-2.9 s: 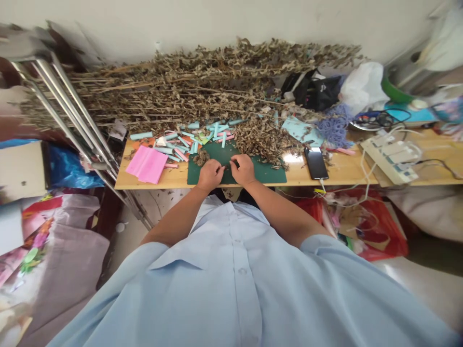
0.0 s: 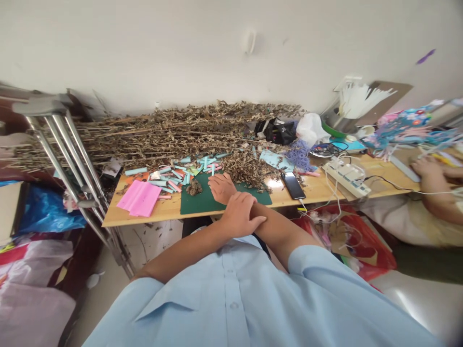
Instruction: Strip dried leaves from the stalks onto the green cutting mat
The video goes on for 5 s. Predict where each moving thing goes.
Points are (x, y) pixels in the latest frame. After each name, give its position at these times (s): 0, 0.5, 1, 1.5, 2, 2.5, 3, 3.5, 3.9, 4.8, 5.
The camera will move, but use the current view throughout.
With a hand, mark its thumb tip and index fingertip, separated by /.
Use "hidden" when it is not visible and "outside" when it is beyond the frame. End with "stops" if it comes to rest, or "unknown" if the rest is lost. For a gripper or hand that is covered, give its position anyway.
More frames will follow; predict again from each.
left hand: (259, 215)/(254, 203) (255, 212)/(252, 203) (257, 219)/(252, 206) (255, 219)/(248, 205) (216, 198)/(215, 199) stops
right hand: (213, 188)/(209, 187) (214, 188)/(210, 187) (217, 184)/(212, 183) (217, 183)/(214, 180) (235, 167)/(235, 156) (238, 160)/(238, 155) (245, 155)/(242, 155) (238, 161)/(239, 157) (242, 157)/(242, 154) (246, 153)/(245, 150) (248, 152)/(247, 149)

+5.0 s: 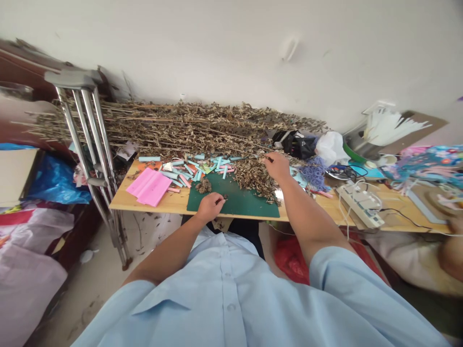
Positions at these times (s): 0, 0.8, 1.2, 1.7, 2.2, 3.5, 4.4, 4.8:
small sprig of dried leaves: (263, 159) (242, 188) (238, 197) (238, 197) (234, 193) (231, 183) stops
left hand: (223, 200)/(223, 203) (223, 200)/(223, 201) (228, 203)/(226, 193) (232, 203)/(231, 192) (224, 199)/(224, 191) (228, 182)/(228, 181) (235, 186)/(233, 181) (230, 184)/(229, 180)
right hand: (264, 159)/(264, 155) (246, 189)/(245, 185) (242, 203)/(240, 194) (238, 204)/(242, 189) (241, 197)/(239, 191) (233, 186)/(233, 178) (235, 187)/(230, 176) (233, 185)/(229, 179)

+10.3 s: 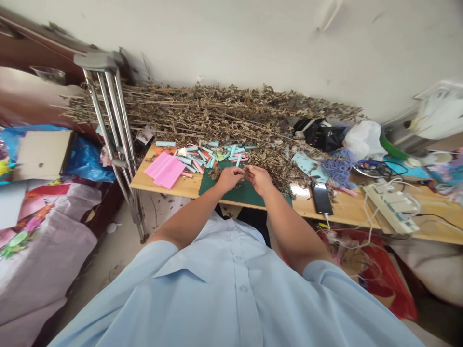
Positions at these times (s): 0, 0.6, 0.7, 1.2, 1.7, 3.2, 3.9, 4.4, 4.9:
left hand: (243, 177)/(245, 173) (243, 172)/(244, 168) (243, 172)/(243, 169) (243, 173)/(244, 165) (240, 171)/(240, 165) (242, 172)/(242, 171) stops

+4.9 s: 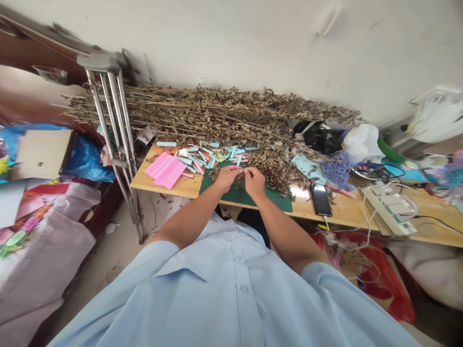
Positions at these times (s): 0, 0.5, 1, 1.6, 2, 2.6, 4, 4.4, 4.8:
left hand: (244, 169)/(244, 171) (245, 172)/(245, 173) (241, 170)/(241, 171) (238, 172)/(238, 172) (237, 171)/(236, 171) (236, 172)/(235, 173) (236, 166)/(236, 165) (236, 166)/(236, 167) (239, 169)/(238, 169)
right hand: (247, 170)/(244, 171) (249, 172)/(246, 173) (249, 190)/(248, 192) (253, 192)/(250, 187) (248, 180)/(245, 173) (240, 181)/(236, 179) (240, 171)/(242, 169) (243, 169)/(245, 167) (239, 172)/(239, 171)

